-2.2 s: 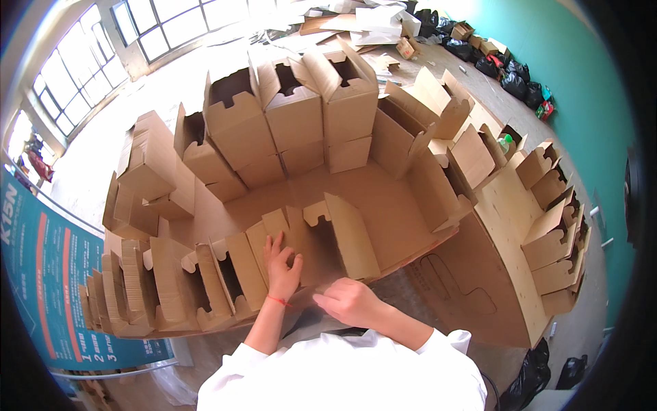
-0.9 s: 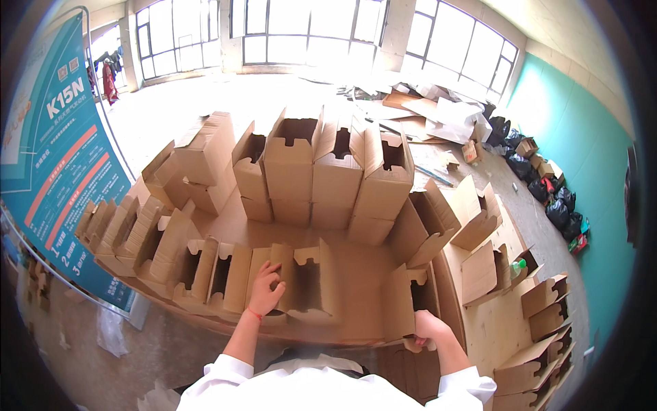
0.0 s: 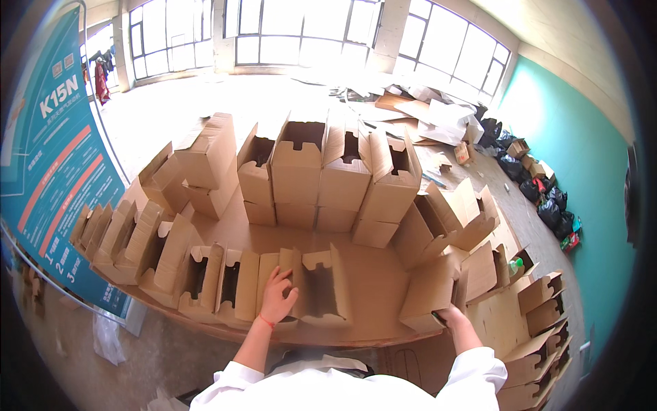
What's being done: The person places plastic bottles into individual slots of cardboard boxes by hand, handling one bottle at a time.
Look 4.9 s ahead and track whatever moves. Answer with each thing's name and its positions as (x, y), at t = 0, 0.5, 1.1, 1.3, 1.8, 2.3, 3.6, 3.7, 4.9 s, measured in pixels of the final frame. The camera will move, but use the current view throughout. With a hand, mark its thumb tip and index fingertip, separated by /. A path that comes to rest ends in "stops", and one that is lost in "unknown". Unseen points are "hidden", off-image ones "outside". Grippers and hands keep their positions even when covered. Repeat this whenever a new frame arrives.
open brown cardboard box: (322, 288) (322, 288) (322, 288) (322, 288) (332, 293) (330, 294) (328, 300) stops
open brown cardboard box: (433, 295) (399, 299) (399, 299) (399, 299) (399, 299) (399, 299) (400, 296) (399, 293) (450, 287)
clear plastic bottle with green cap: hidden (444, 286) (325, 299) (322, 304) (325, 304) stops
left hand: (296, 291)/(290, 292) (299, 297)/(292, 301) (303, 301)/(299, 305) (307, 304)/(301, 307) (319, 321)/(310, 295) (325, 337)/(322, 297) (328, 341)/(328, 311) unknown
right hand: (431, 306)/(431, 310) (457, 279)/(464, 274) (326, 318)/(325, 312) (324, 332)/(321, 324) (328, 318)/(329, 302) (333, 334)/(337, 314) (364, 330)/(388, 305) (357, 326)/(383, 300) (477, 290)/(476, 287)

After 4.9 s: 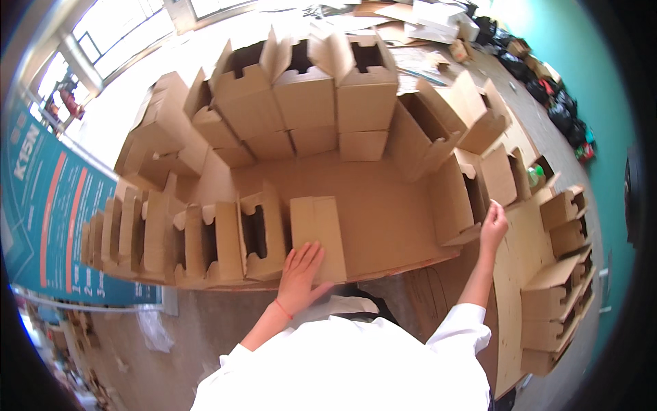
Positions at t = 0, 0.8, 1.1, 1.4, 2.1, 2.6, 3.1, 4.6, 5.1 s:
open brown cardboard box: (317, 238) (317, 238) (320, 239) (320, 238) (330, 235) (346, 237) (353, 237) stops
open brown cardboard box: (462, 200) (454, 200) (454, 200) (454, 200) (472, 201) (460, 202) (444, 215) stops
clear plastic bottle with green cap: (317, 241) (317, 241) (317, 241) (317, 241) (317, 241) (317, 241) (299, 240) (502, 226) (452, 230)
left hand: (329, 282)/(322, 250) (286, 269)/(281, 244) (282, 270)/(283, 248) (288, 268)/(291, 249) (331, 280)/(320, 262) (317, 257)/(311, 265) (297, 265)/(287, 265) (471, 250)/(465, 238) (443, 252)/(442, 242)
right hand: (494, 205)/(493, 200) (353, 256)/(345, 223) (360, 250)/(362, 220) (362, 249)/(365, 223) (481, 213)/(493, 199) (478, 210)/(470, 191) (463, 222)/(460, 199) (449, 228)/(448, 207) (449, 234)/(447, 217)

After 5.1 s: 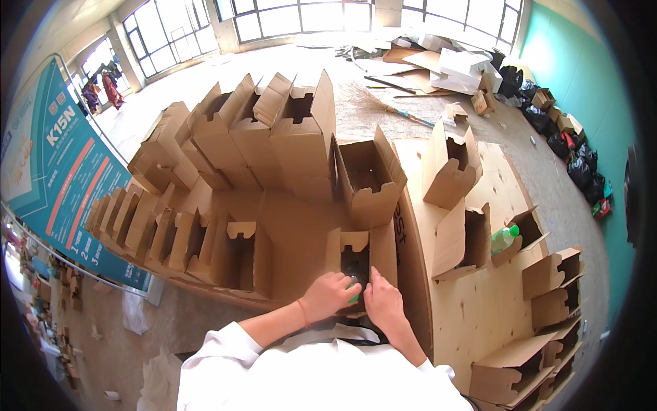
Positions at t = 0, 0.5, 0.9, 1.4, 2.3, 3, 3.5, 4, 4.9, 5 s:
open brown cardboard box: (242, 259) (242, 259) (242, 259) (242, 259) (242, 259) (242, 259) (242, 259) (246, 253) (315, 258) (315, 258)
open brown cardboard box: (357, 263) (355, 266) (352, 264) (352, 262) (364, 268) (369, 254) (377, 249) stops
clear plastic bottle with green cap: (353, 279) (350, 270) (348, 264) (345, 257) (364, 254) stops
left hand: (355, 301)/(353, 290) (346, 311)/(347, 309) (358, 296)/(357, 260) (346, 289)/(357, 271) (367, 308)/(347, 270) (369, 302)/(370, 271) (290, 286)/(278, 262) (234, 277)/(229, 262) (213, 263)/(213, 259) (209, 263)/(209, 260)
right hand: (369, 285)/(374, 269) (372, 286)/(377, 268) (371, 285)/(373, 269) (370, 285)/(374, 267) (368, 308)/(374, 271) (372, 301)/(372, 273) (339, 298)/(344, 273) (274, 276)/(279, 261) (335, 283)/(341, 273) (335, 284)/(340, 274)

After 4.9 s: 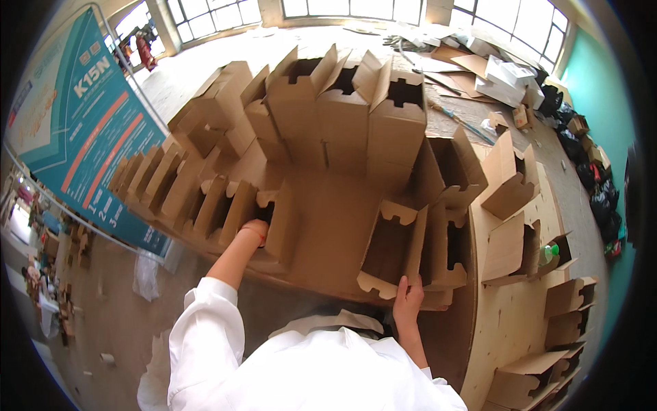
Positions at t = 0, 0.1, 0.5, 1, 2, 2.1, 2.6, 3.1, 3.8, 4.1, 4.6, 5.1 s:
open brown cardboard box: (393, 250) (393, 250) (391, 250) (390, 249) (389, 247) (387, 248) (389, 248) (386, 244) (387, 240) (386, 240) (388, 235) (386, 235)
clear plastic bottle with green cap: hidden hidden hidden hidden (270, 213) (268, 212) (398, 252) (381, 248) (383, 240) (380, 242) (386, 237) hidden
left hand: (260, 241)/(259, 237) (256, 241)/(256, 237) (270, 263)/(275, 262) (267, 252)/(272, 245) (271, 213)/(264, 203) (270, 205)/(263, 196) (381, 265)/(382, 244) (375, 270)/(380, 262) (368, 276)/(375, 267) (359, 274)/(362, 272) (366, 266)/(370, 236) (380, 265)/(376, 230)
right hand: (404, 278)/(408, 268) (404, 279)/(408, 268) (402, 280)/(405, 269) (400, 278)/(403, 270) (399, 277)/(404, 268) (398, 277)/(402, 268) (396, 275)/(405, 263) (394, 276)/(400, 264) (391, 272)/(398, 261) (387, 275)/(407, 249) (388, 268)/(408, 238) (377, 277)/(385, 248)

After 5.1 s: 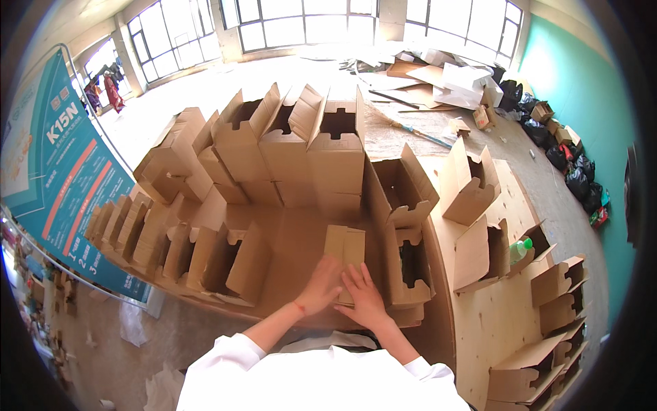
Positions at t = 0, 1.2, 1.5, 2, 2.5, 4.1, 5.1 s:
open brown cardboard box: (344, 262) (372, 270) stops
open brown cardboard box: (232, 264) (236, 264) (256, 267) (325, 270) (324, 269) (324, 269) (320, 263)
open brown cardboard box: (190, 257) (190, 257) (190, 257) (190, 257) (190, 257) (202, 277) (229, 266)
clear plastic bottle with green cap: hidden hidden hidden hidden hidden (202, 278) (318, 269)
left hand: (342, 291)/(334, 258) (239, 266)/(225, 257) (279, 274)/(271, 278) (350, 290)/(343, 269) (194, 269)/(195, 268) (194, 262)/(208, 268) (324, 274)/(300, 253)
right hand: (341, 304)/(344, 275) (361, 311)/(365, 284) (360, 311)/(365, 283) (355, 312)/(363, 284) (353, 305)/(365, 283) (219, 293)/(219, 265) (338, 293)/(335, 274)

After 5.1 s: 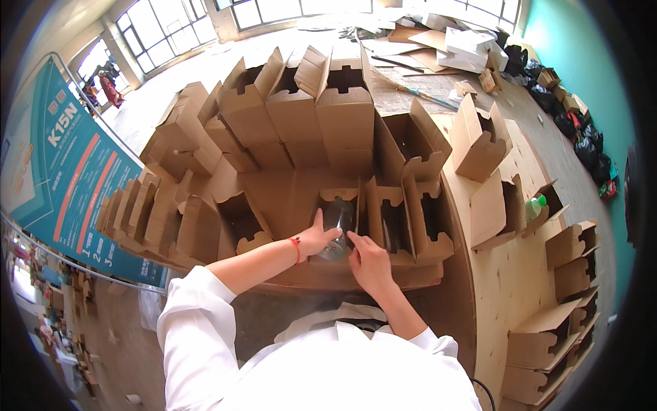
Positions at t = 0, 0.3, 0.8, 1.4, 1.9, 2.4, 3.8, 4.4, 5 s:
open brown cardboard box: (338, 221) (340, 220) (340, 221) (345, 222) (352, 225) (350, 226) (347, 223) (355, 223) (356, 224)
open brown cardboard box: (244, 226) (244, 226) (244, 226) (244, 226) (244, 226) (236, 230) (313, 229) stops
left hand: (342, 232)/(316, 213) (350, 246)/(330, 223) (322, 241)/(318, 220) (332, 243)/(321, 221) (339, 250)/(328, 227) (272, 248)/(252, 224) (296, 258)/(293, 236) (198, 224)/(196, 224) (203, 250)/(200, 251)
right hand: (358, 250)/(354, 230) (355, 253)/(347, 236) (334, 271)/(334, 239) (338, 270)/(342, 243) (339, 273)/(341, 244) (338, 272)/(339, 243) (320, 259)/(338, 232) (335, 249)/(338, 236) (336, 248)/(339, 237)

